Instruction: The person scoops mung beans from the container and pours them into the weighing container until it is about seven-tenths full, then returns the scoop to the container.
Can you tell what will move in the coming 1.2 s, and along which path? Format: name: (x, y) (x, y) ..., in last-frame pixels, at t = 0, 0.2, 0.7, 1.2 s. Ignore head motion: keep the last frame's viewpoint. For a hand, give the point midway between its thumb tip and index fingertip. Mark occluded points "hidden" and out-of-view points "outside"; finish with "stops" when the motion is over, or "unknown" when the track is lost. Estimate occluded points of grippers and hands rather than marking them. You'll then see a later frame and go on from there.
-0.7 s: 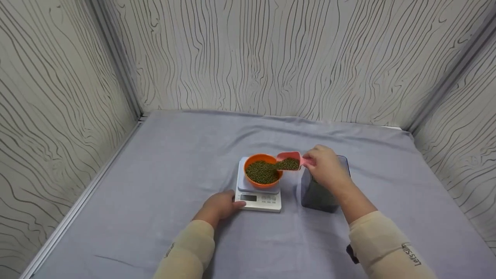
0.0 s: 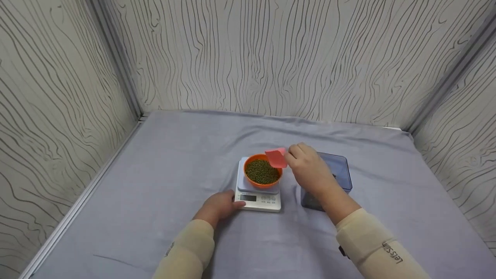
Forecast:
pink plastic scoop: (278, 158) (278, 158) (287, 154) (329, 155)
right hand: (296, 162) (295, 163) (307, 161) (352, 163)

